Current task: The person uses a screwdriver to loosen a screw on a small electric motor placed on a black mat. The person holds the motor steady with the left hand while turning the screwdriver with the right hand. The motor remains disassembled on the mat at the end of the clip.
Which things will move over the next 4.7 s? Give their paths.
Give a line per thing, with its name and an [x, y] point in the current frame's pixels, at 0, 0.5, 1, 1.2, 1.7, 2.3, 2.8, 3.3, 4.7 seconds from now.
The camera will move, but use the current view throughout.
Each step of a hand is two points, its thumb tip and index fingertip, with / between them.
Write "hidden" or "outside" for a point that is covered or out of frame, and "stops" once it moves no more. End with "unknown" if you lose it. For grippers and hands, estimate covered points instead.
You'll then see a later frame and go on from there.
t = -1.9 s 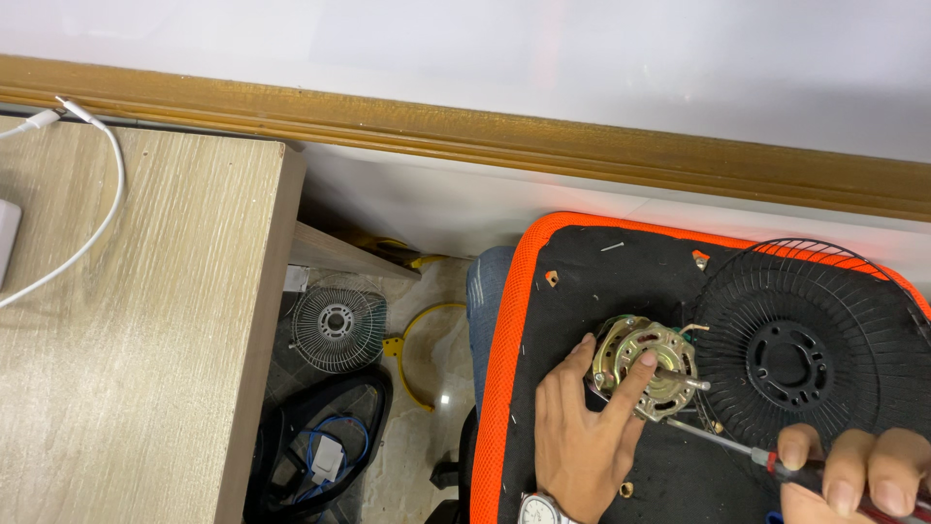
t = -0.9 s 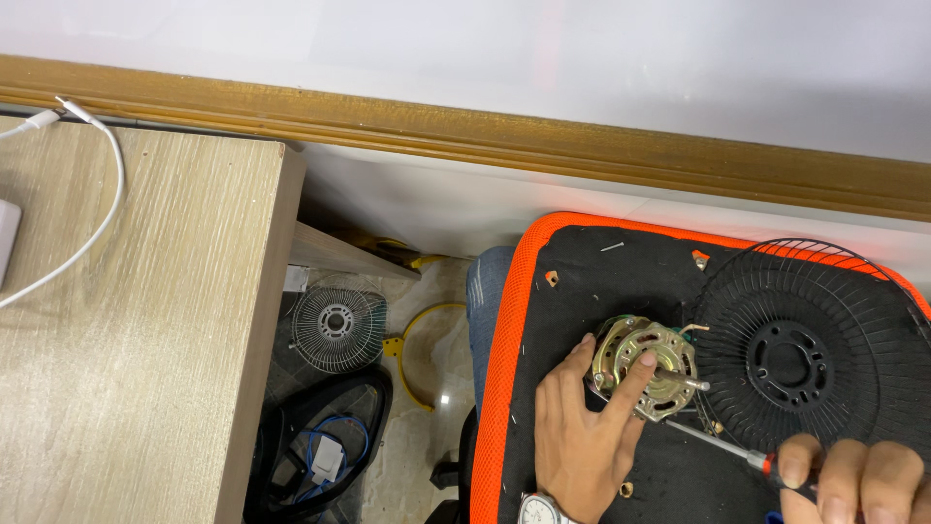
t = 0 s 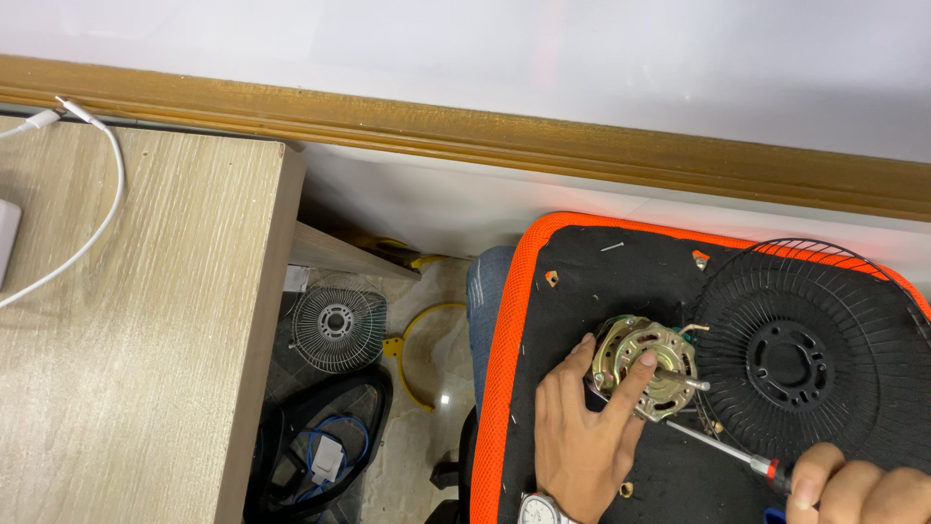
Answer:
left hand: [635, 421]/[651, 353] [634, 421]/[650, 353] [634, 422]/[650, 354] [634, 422]/[650, 354] [635, 421]/[651, 353] [635, 421]/[651, 353] [630, 416]/[651, 351] [656, 420]/[650, 352] [639, 436]/[649, 352]
right hand: [826, 493]/[831, 490] outside/[884, 512] [901, 508]/[889, 466] [887, 489]/[874, 447] [898, 496]/[891, 454] [887, 516]/[886, 457] [879, 497]/[861, 460] [837, 500]/[837, 469] [878, 501]/[872, 447]

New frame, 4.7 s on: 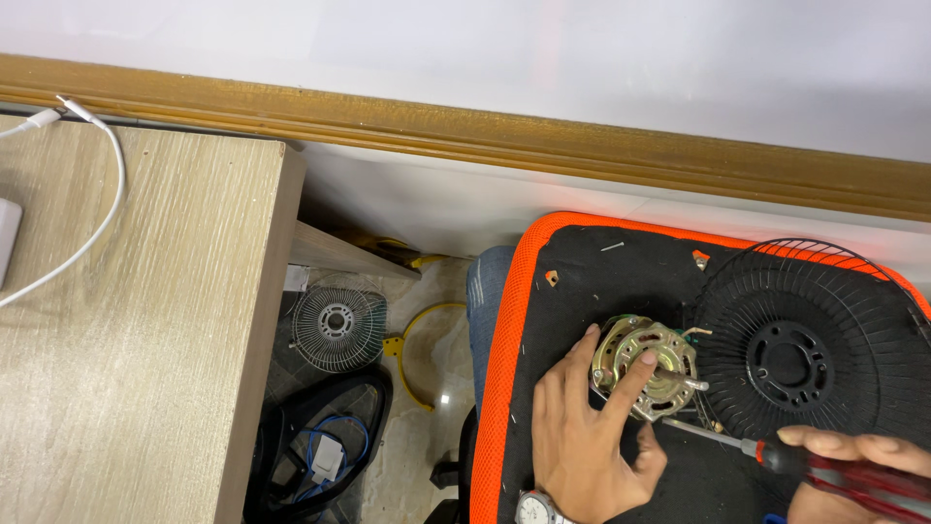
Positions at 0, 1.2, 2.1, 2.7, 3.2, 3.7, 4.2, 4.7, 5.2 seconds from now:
left hand: [639, 435]/[649, 351] [626, 417]/[649, 348] [604, 409]/[651, 350] stops
right hand: [878, 500]/[872, 446] [868, 503]/[866, 460] [886, 493]/[863, 467] [890, 504]/[877, 477] [888, 510]/[891, 467] [876, 511]/[884, 472] [876, 511]/[884, 474] [869, 504]/[896, 467] [869, 501]/[889, 468]

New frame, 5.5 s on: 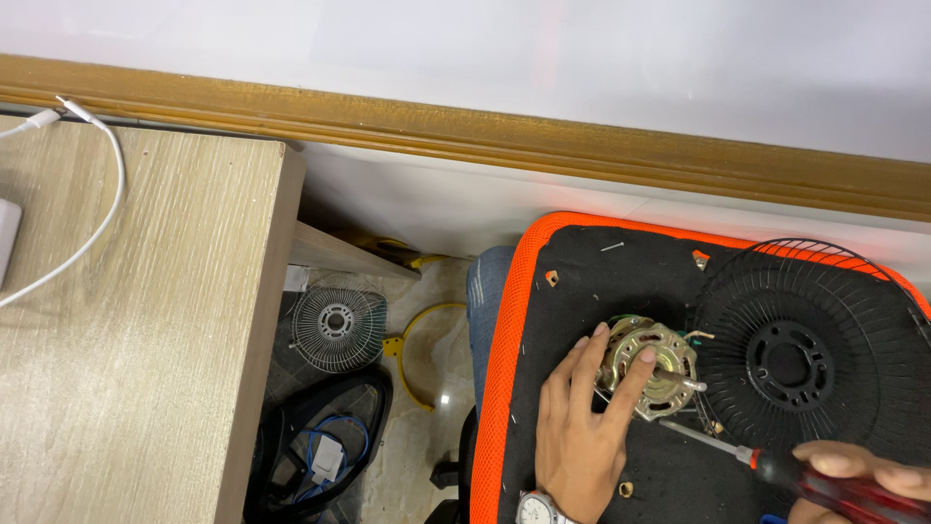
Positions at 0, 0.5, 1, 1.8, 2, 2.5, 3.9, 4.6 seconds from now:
right hand: [869, 505]/[889, 472] [873, 508]/[887, 476] [884, 513]/[888, 480] [867, 506]/[889, 472] [883, 513]/[896, 473] [887, 507]/[892, 463] [884, 497]/[881, 466] [892, 515]/[907, 472]

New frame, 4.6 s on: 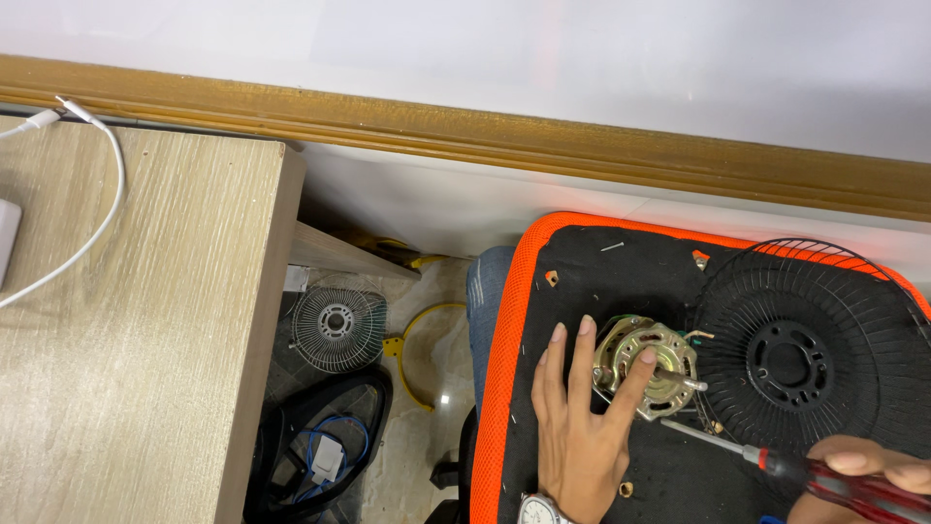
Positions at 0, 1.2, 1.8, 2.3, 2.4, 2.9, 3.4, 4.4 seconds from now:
right hand: [892, 514]/[908, 471] [876, 488]/[881, 460] [909, 504]/[909, 463] [899, 513]/[883, 471] [886, 509]/[876, 468] [892, 509]/[893, 458] [907, 497]/[900, 460] [897, 513]/[887, 468]

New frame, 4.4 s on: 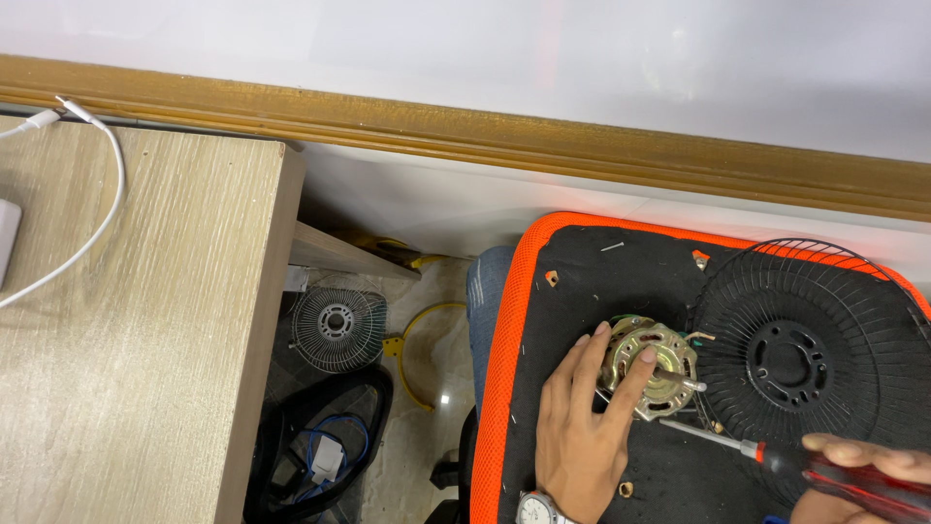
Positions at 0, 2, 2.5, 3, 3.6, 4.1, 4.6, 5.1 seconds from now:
red and black screwdriver: [765, 454] [756, 480] [763, 470] [770, 466] [767, 467] [764, 479] stops
right hand: [898, 513]/[888, 468] [811, 475]/[848, 492] [858, 499]/[853, 508] [909, 508]/[900, 518] [904, 518]/[900, 498] [862, 521]/[879, 506] [891, 506]/[877, 507] [889, 519]/[888, 511]

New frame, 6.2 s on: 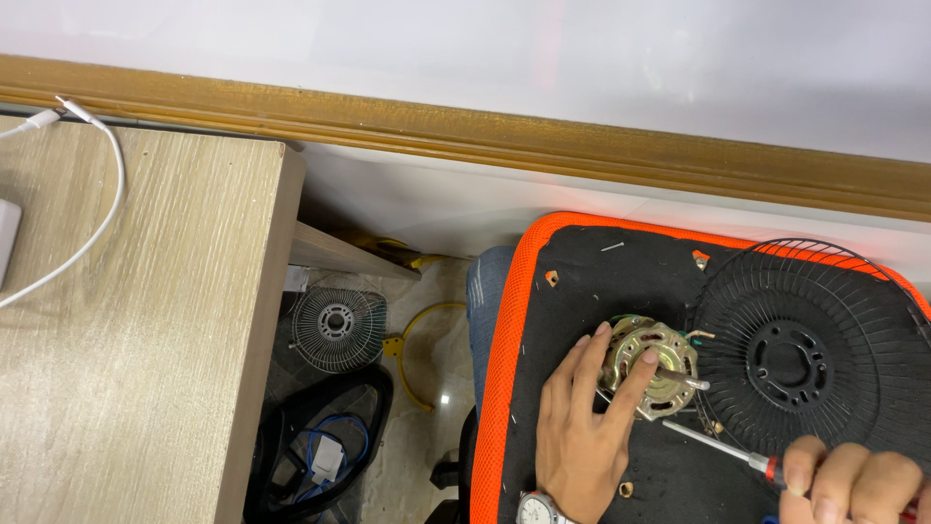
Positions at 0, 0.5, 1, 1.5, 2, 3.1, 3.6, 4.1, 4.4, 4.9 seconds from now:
right hand: [912, 517]/outside [801, 482]/[803, 483] [813, 476]/[834, 479] [914, 522]/outside outside/[917, 505] [908, 516]/outside [910, 517]/outside [910, 521]/outside [915, 507]/outside [900, 520]/[895, 522]

